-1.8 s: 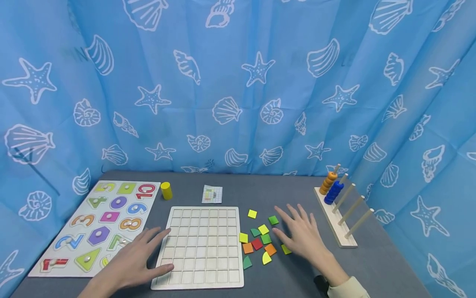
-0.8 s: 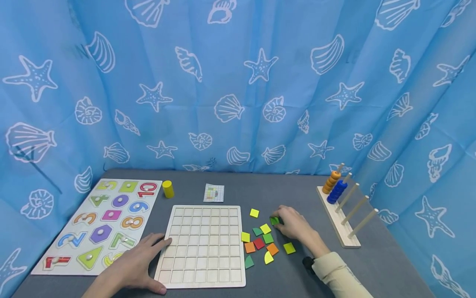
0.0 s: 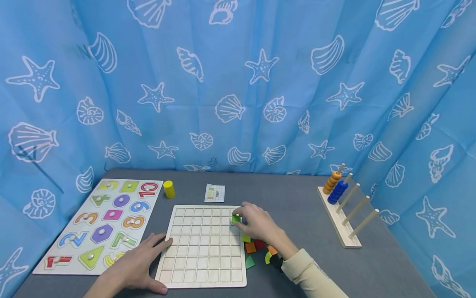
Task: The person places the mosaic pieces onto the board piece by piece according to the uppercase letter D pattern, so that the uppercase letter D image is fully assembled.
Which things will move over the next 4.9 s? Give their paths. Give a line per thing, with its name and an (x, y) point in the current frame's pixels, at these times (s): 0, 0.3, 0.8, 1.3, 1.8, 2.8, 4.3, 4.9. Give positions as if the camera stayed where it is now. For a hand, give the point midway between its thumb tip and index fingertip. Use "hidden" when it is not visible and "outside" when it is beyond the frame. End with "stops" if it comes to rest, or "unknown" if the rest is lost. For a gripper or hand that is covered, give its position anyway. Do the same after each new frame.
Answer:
green square mosaic tile: (236, 219) (218, 218) (200, 219) (188, 219) stops
right hand: (238, 221) (220, 222) (201, 221) (190, 220) (189, 221) (190, 225) (261, 240) (270, 241)

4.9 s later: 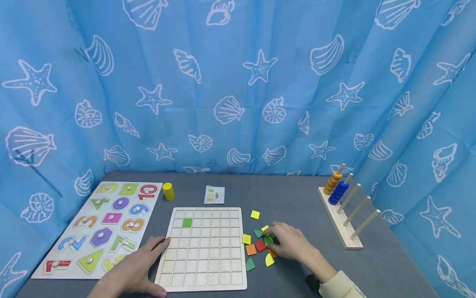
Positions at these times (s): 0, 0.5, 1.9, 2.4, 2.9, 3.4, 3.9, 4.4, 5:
green square mosaic tile: (268, 241) (269, 241) (251, 238) (235, 233) (218, 225) (201, 220) (196, 221) stops
right hand: (270, 243) (270, 245) (250, 240) (236, 234) (218, 227) (201, 222) (196, 224) stops

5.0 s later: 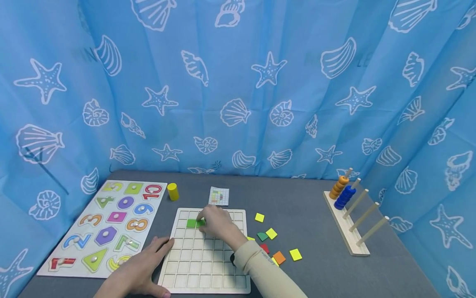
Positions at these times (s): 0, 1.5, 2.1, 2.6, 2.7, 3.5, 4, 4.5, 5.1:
yellow square mosaic tile: (260, 217) hidden (259, 218) (260, 218) (260, 218) (259, 218) (251, 216) (238, 217) (217, 220)
right hand: (202, 226) (248, 212) (262, 219) (262, 220) (262, 220) (261, 219) (253, 219) (239, 219) (219, 222)

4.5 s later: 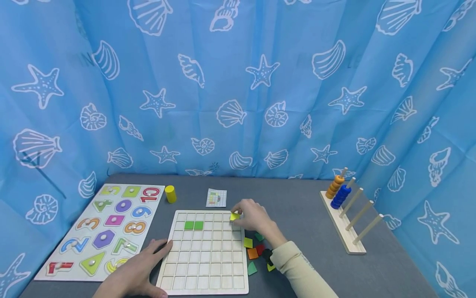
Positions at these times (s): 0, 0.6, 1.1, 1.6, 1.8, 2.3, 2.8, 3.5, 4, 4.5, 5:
yellow square mosaic tile: (235, 217) (215, 221) (207, 224) stops
right hand: (237, 219) (217, 223) (210, 225) (209, 227) (209, 227) (210, 228) (214, 225) (244, 228) (257, 238) stops

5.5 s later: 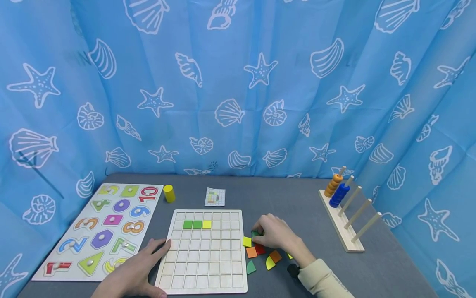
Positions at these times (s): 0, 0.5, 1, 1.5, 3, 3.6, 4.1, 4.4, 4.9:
dark green quarter-circle tile: (256, 233) (247, 232) (231, 231) (218, 231) (216, 232) stops
right hand: (256, 238) (252, 237) (231, 234) (218, 234) (217, 239) (220, 240) (224, 235) (238, 240) (257, 252)

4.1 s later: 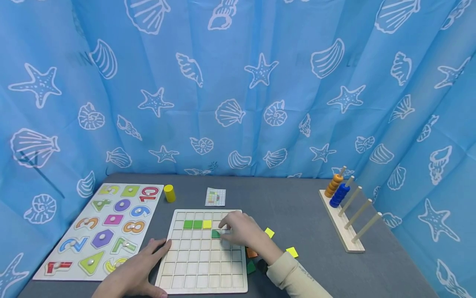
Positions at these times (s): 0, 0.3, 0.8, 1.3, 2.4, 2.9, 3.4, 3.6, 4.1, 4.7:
red square mosaic tile: (260, 249) (260, 249) (260, 249) (261, 249) (257, 245) (243, 242) (227, 243) (221, 244) (215, 243) (215, 243)
right hand: (224, 234) (238, 240) (258, 252) (261, 255) (258, 250) (244, 246) (228, 246) (222, 250) (220, 249) (217, 248)

